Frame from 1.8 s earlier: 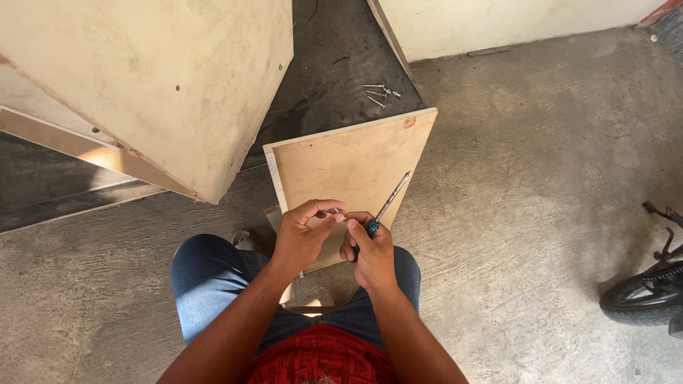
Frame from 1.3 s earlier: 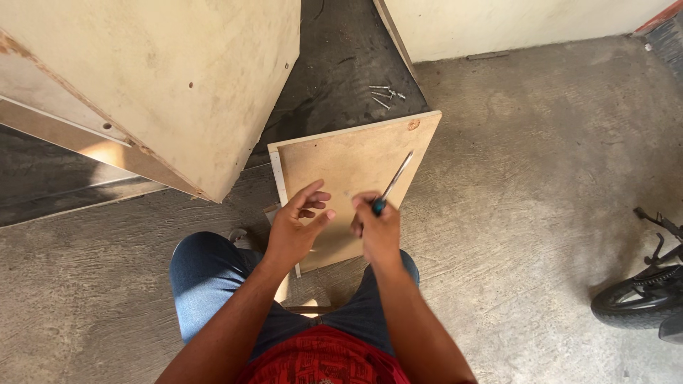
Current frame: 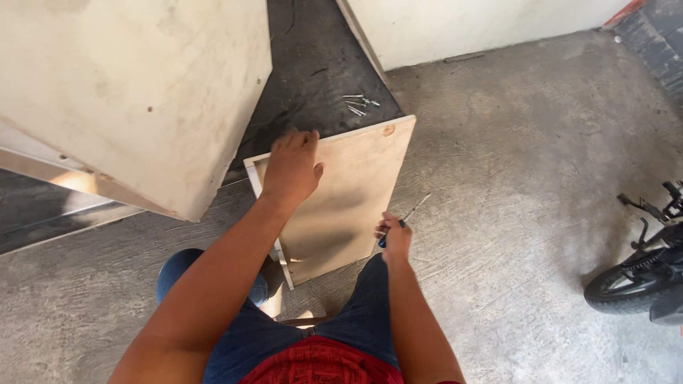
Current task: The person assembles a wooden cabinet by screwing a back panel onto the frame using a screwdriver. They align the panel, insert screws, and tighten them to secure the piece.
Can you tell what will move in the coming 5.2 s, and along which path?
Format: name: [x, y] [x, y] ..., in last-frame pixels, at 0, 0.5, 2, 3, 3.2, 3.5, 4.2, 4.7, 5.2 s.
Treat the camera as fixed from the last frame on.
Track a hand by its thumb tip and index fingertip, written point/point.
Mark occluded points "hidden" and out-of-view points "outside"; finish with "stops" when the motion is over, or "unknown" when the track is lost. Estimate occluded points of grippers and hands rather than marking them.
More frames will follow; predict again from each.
blue-handled screwdriver: [406, 219] [359, 274] [542, 241] [439, 177] [425, 180] [410, 192] [399, 195] [321, 234] [295, 221]
light wooden panel: [331, 195] [367, 223] [465, 187] [345, 165] [339, 184] [331, 195] [322, 199] stops
small metal screw: hidden hidden hidden [283, 98] [287, 137] [291, 159] [276, 167] stops
small metal screw: hidden hidden hidden [432, 86] [413, 112] [399, 139] [377, 140] [371, 137] [371, 137]
left hand: [322, 164]/[314, 130] [396, 202]/[372, 201] [261, 217]/[261, 219] [269, 190]/[268, 191] [272, 208]/[271, 207] [271, 217]/[270, 215] [265, 224]/[256, 218] [309, 221]/[317, 214] [287, 190]/[299, 200]
right hand: [389, 217]/[383, 216] [365, 251]/[354, 254] [556, 228]/[537, 199] [424, 171]/[429, 183] [410, 175]/[417, 194] [397, 190]/[403, 207] [384, 195]/[399, 196] [325, 243]/[318, 252] [307, 235]/[298, 260]

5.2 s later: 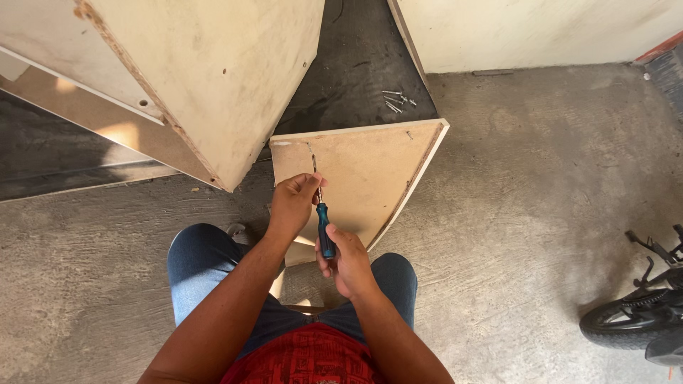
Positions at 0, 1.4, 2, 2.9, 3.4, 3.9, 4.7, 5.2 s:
left hand: [317, 176]/[326, 188] [320, 174]/[323, 193] [319, 171]/[319, 197] [311, 173]/[321, 193] [313, 169]/[317, 193] [313, 174]/[315, 197] [310, 173]/[321, 191] [313, 178]/[314, 202]
right hand: [333, 223]/[319, 247] [324, 220]/[324, 204] [317, 227]/[321, 197] [299, 238]/[317, 194] [305, 236]/[320, 187] [323, 242]/[308, 214] [309, 234]/[326, 197] [314, 233]/[318, 197]

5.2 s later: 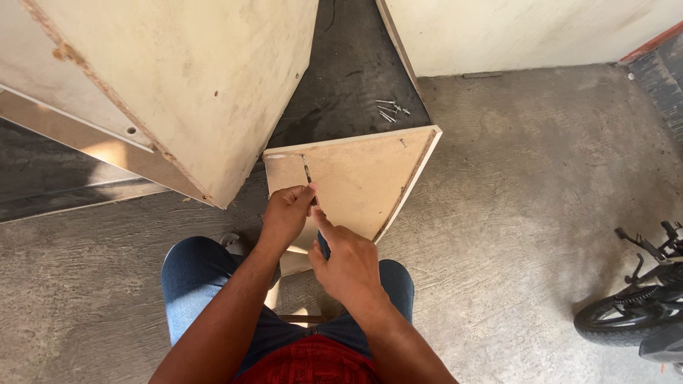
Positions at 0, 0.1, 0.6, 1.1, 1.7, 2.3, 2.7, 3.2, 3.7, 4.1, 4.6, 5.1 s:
blue-handled screwdriver: [317, 211] [313, 213] [319, 216] [320, 218] [319, 213] [332, 236] [350, 252] [357, 255] [369, 239] [359, 225] [400, 123] [404, 236]
small metal screw: [303, 158] [302, 159] [305, 160] [307, 161] [306, 161] [303, 159] [305, 164] [324, 209] [337, 215] [335, 207] hidden hidden
left hand: [312, 186]/[313, 210] [311, 184]/[312, 208] [320, 193]/[317, 211] [316, 184]/[327, 201] [305, 156]/[309, 162] [299, 160]/[310, 163] [302, 164]/[314, 169] [327, 213]/[332, 205] [342, 225]/[344, 219] [335, 217]/[337, 213] [324, 235]/[325, 225] [324, 253]/[324, 243]
right hand: [315, 242]/[318, 206] [313, 242]/[322, 204] [309, 247]/[325, 221] [315, 241]/[324, 213] [316, 239]/[324, 207] [331, 267]/[328, 248] [351, 278]/[348, 262] [356, 274]/[356, 263] [348, 231]/[353, 218] [344, 212]/[345, 208] [392, 121]/[395, 118] [418, 217]/[412, 216]

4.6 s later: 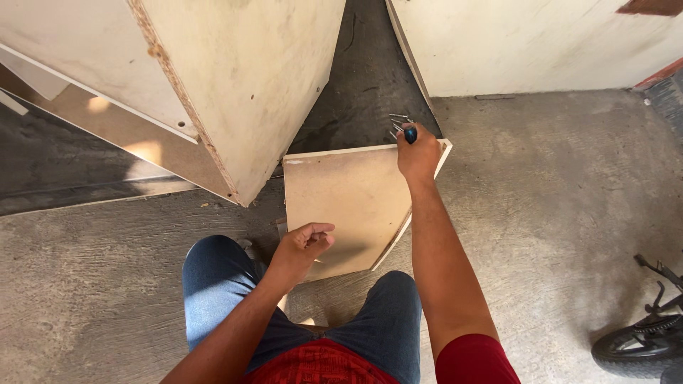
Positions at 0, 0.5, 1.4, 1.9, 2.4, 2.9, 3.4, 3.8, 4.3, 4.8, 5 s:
blue-handled screwdriver: [409, 133] [411, 245] [416, 207] [421, 200] [423, 197] [431, 192] [415, 191] [418, 194] [416, 197] stops
left hand: [333, 241]/[334, 231] [333, 258]/[333, 249] [347, 254]/[347, 246] [360, 250]/[362, 244] [385, 235]/[384, 231] [404, 186]/[409, 186] [412, 181]/[415, 191] stops
right hand: [401, 131]/[404, 128] [425, 225]/[419, 225] [418, 222]/[422, 210] [425, 217]/[425, 205] [428, 212]/[426, 200] [453, 199]/[438, 209] [430, 209]/[430, 196] [420, 217]/[431, 191] [418, 214]/[411, 205] [425, 214]/[413, 204] [411, 222]/[420, 195]

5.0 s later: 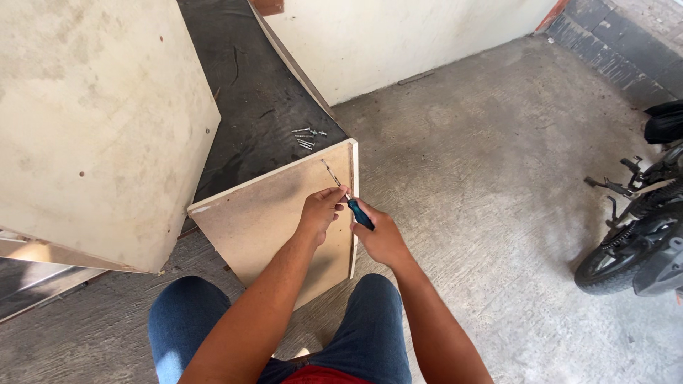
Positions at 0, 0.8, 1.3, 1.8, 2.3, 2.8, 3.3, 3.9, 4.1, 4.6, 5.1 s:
blue-handled screwdriver: [350, 202] [350, 197] [353, 198] [355, 199] [354, 203] [374, 227] [373, 258] [337, 236] [334, 239] [362, 187] [325, 123]
small metal screw: [323, 162] [322, 162] [324, 163] [325, 162] [326, 166] [333, 172] [316, 218] [305, 242] [304, 244] hidden hidden
left hand: [345, 189]/[349, 196] [344, 187]/[348, 193] [345, 185]/[350, 194] [344, 185]/[351, 192] [329, 166]/[331, 175] [331, 176]/[341, 177] [317, 224]/[315, 222] [300, 253]/[301, 252] [302, 254]/[302, 251] [261, 203]/[249, 179] [261, 206]/[248, 183]
right hand: [352, 225]/[354, 197] [355, 221]/[360, 194] [358, 220]/[367, 195] [359, 223]/[364, 200] [363, 215]/[364, 199] [383, 240]/[379, 230] [355, 257]/[359, 269] [306, 242]/[300, 240] [306, 245]/[303, 244] [345, 189]/[343, 187] [315, 127]/[321, 128]

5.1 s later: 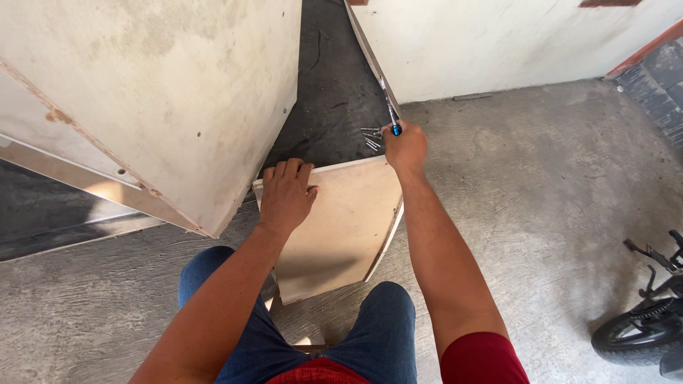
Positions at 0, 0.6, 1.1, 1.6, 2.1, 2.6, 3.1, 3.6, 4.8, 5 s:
blue-handled screwdriver: [395, 125] [420, 241] [433, 254] [395, 285] [449, 250] [497, 177] [477, 139] [443, 150] [319, 111] [320, 115]
light wooden panel: [329, 226] [336, 227] [360, 243] [372, 269] [422, 264] [463, 214] [438, 188] [415, 180] [382, 164] [382, 164]
large cream wooden cabinet: [158, 112] [158, 112] [158, 112] [158, 112] [158, 112] [158, 112] [158, 112] [158, 112] [86, 79] [88, 69]
left hand: [318, 191]/[311, 167] [318, 195]/[313, 172] [307, 255]/[309, 225] [315, 308]/[324, 285] [379, 317]/[391, 279] [449, 273]/[442, 226] [368, 258]/[351, 214] [291, 245]/[284, 218] [231, 211]/[228, 199] [228, 214]/[224, 203]
right hand: [384, 126]/[389, 129] [405, 235]/[399, 235] [419, 239]/[427, 229] [375, 277]/[405, 254] [432, 247]/[443, 237] [481, 184]/[482, 175] [467, 150]/[489, 119] [428, 159]/[440, 152] [315, 97]/[311, 100] [315, 99]/[310, 100]

